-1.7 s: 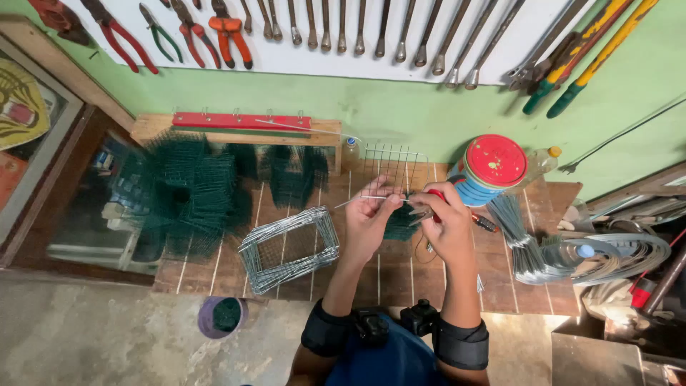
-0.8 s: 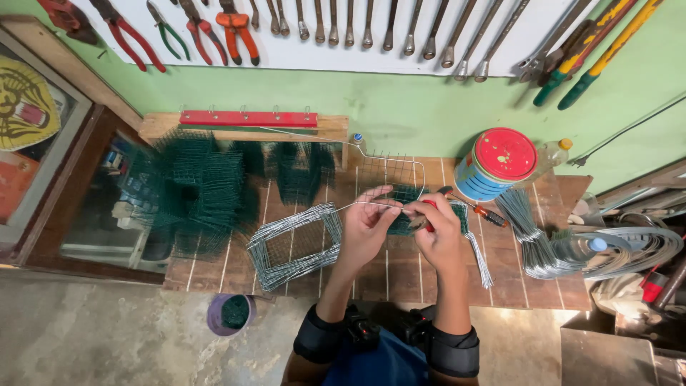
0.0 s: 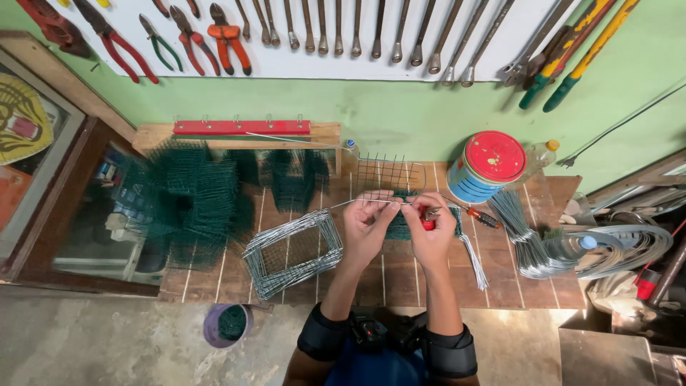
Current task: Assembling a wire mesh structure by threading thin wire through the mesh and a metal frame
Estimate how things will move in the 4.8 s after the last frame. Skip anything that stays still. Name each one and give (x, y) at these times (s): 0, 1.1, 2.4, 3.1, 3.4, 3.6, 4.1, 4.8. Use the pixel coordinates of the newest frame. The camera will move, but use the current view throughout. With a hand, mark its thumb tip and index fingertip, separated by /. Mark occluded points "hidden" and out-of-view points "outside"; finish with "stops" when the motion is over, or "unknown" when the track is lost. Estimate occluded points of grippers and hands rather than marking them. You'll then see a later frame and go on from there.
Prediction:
wire mesh panel with bent metal frame: (384, 179) (365, 179) (357, 175) (374, 176) (373, 178) (371, 180) (376, 184) (384, 190)
red-handled pliers: (427, 218) (392, 216) (387, 212) (409, 211) (407, 213) (404, 214) (410, 219) (415, 221)
left hand: (394, 206)/(390, 194) (380, 204)/(374, 205) (370, 199)/(363, 200) (382, 200)/(377, 202) (378, 204)/(371, 203) (378, 205)/(372, 204) (381, 212)/(372, 212) (387, 217)/(378, 215)
right hand: (404, 207)/(413, 205) (393, 210)/(389, 224) (386, 208)/(383, 216) (397, 206)/(403, 197) (395, 210)/(398, 205) (391, 213)/(393, 205) (391, 218)/(401, 206) (393, 223)/(408, 214)

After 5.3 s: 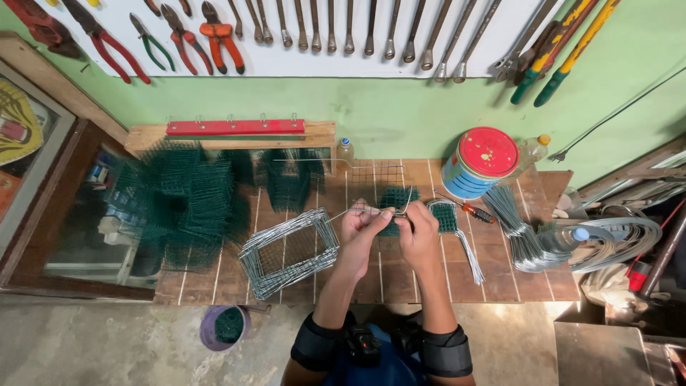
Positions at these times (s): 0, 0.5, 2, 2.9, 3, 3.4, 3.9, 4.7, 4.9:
red-handled pliers: (405, 220) (391, 217) (427, 204) (420, 222) stops
left hand: (387, 215)/(387, 211) (379, 213)/(365, 211) (380, 207)/(379, 205) (385, 213)/(378, 211) (385, 213)/(374, 212) (387, 216)/(377, 212) (391, 218)/(381, 212) (394, 217)/(392, 210) (392, 217)/(388, 211)
right hand: (394, 215)/(400, 214) (391, 213)/(386, 225) (410, 200)/(420, 215) (399, 216)/(402, 218) (397, 219)/(400, 218) (398, 223)/(401, 219) (401, 225)/(403, 217) (404, 215)/(405, 210) (401, 215)/(400, 211)

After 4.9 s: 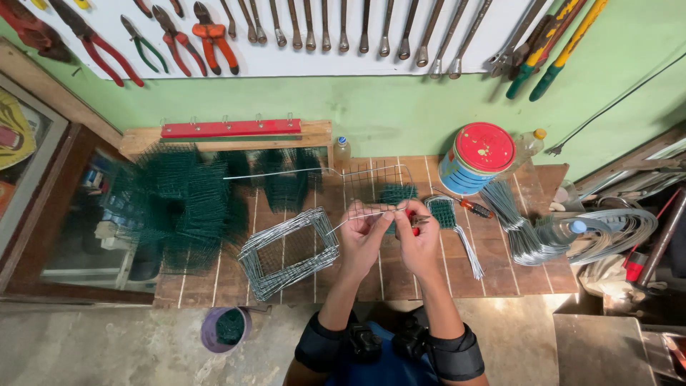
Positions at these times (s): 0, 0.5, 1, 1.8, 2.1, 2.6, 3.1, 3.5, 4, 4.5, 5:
wire mesh panel with bent metal frame: (372, 187) (373, 187) (373, 187) (361, 180) (358, 182) (359, 182) (357, 184) (351, 177) (393, 196) (402, 167) (414, 173)
red-handled pliers: (417, 224) (414, 220) (415, 213) (396, 211) (389, 212) (389, 215) (386, 223) (401, 222) (437, 194) (445, 201) (463, 202)
left hand: (389, 215)/(386, 209) (390, 214)/(389, 210) (389, 212)/(386, 203) (379, 205)/(375, 203) (378, 206)/(380, 203) (378, 206)/(379, 202) (377, 208)/(375, 204) (359, 200)/(350, 193) (355, 196)/(348, 170) (387, 183)/(374, 163) (414, 190)/(406, 163)
right hand: (398, 213)/(398, 209) (400, 211)/(399, 209) (401, 208)/(401, 215) (390, 209)/(389, 207) (387, 209)/(393, 215) (385, 210)/(383, 213) (386, 213)/(389, 233) (387, 225)/(397, 237) (421, 183)/(417, 184) (441, 182)/(437, 197) (459, 184)/(449, 194)

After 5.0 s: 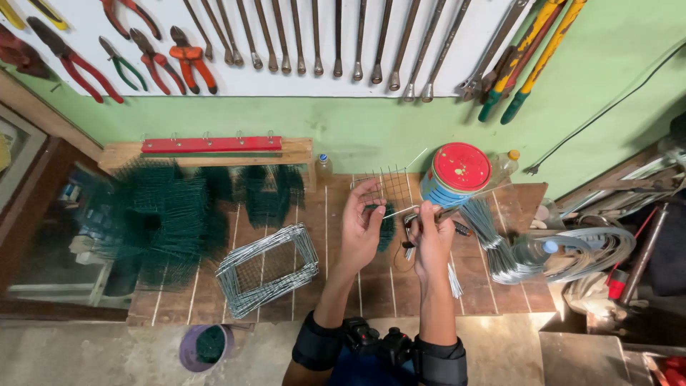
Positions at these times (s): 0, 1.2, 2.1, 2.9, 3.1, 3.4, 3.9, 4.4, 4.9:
wire mesh panel with bent metal frame: (384, 192) (395, 168) (389, 176) (380, 177) (383, 180) (377, 179) (377, 179) (389, 186) (392, 200)
red-handled pliers: (431, 220) (443, 205) (439, 212) (430, 210) (431, 212) (428, 211) (431, 215) (439, 215) (443, 211)
left hand: (384, 209)/(375, 182) (406, 196)/(398, 171) (406, 201)/(387, 178) (398, 203)/(376, 183) (400, 203)/(349, 189) (398, 202)/(395, 194) (398, 202)/(396, 193) (407, 206)/(408, 197) (409, 213)/(410, 204)
right hand: (427, 203)/(419, 213) (441, 188)/(431, 198) (432, 195)/(419, 199) (416, 200)/(410, 203) (416, 201)/(412, 204) (413, 201)/(410, 206) (410, 204)/(408, 202) (420, 205)/(419, 208) (424, 205)/(426, 215)

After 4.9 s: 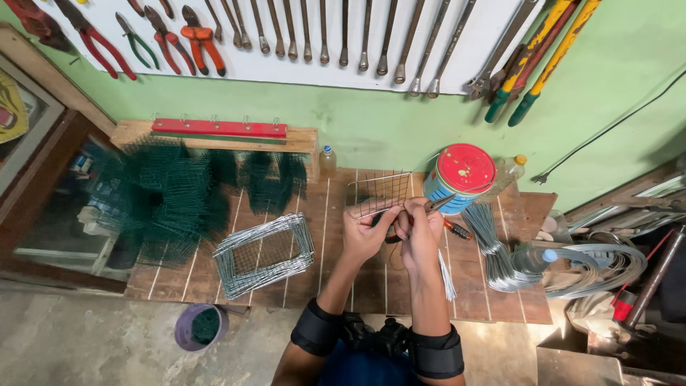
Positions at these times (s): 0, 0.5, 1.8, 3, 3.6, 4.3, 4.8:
wire mesh panel with bent metal frame: (379, 194) (371, 194) (360, 188) (365, 181) (367, 184) (362, 194) (358, 203)
red-handled pliers: (429, 209) (418, 211) (390, 215) (408, 211) (410, 213) (399, 217) (399, 219)
left hand: (395, 209)/(398, 200) (392, 208)/(392, 199) (382, 197)/(379, 195) (387, 200)/(384, 192) (387, 204)/(385, 197) (384, 206)/(380, 200) (382, 210)/(381, 205)
right hand: (410, 202)/(411, 212) (405, 202)/(406, 211) (394, 205)/(389, 226) (398, 206)/(402, 198) (397, 207)/(402, 203) (393, 211)/(395, 222) (391, 212)/(399, 218)

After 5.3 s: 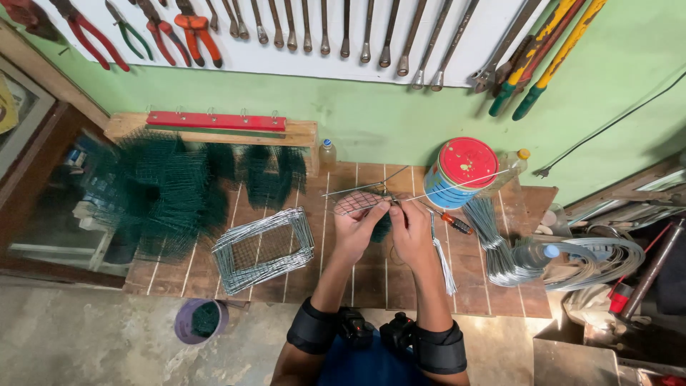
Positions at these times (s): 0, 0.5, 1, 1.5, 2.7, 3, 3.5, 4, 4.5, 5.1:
wire mesh panel with bent metal frame: (358, 197) (360, 198) (359, 192) (366, 184) (365, 183) (367, 180) (377, 185) (386, 186) stops
red-handled pliers: (399, 212) (399, 213) (395, 211) (417, 203) (412, 212) (416, 213) (428, 211) (438, 209) (445, 207) (451, 207)
left hand: (385, 204)/(384, 200) (386, 206)/(387, 201) (382, 202)/(379, 195) (386, 208)/(384, 191) (389, 203)/(388, 195) (394, 201)/(391, 193) (401, 209)/(400, 199) (399, 211)/(399, 195) (400, 212)/(403, 205) (404, 216)/(409, 208)
right hand: (393, 206)/(396, 209) (395, 206)/(395, 219) (389, 205)/(388, 218) (392, 216)/(409, 197) (395, 214)/(407, 199) (400, 218)/(412, 202) (409, 211)/(420, 204) (411, 218)/(428, 203) (415, 221)/(438, 211) (419, 226)/(442, 210)

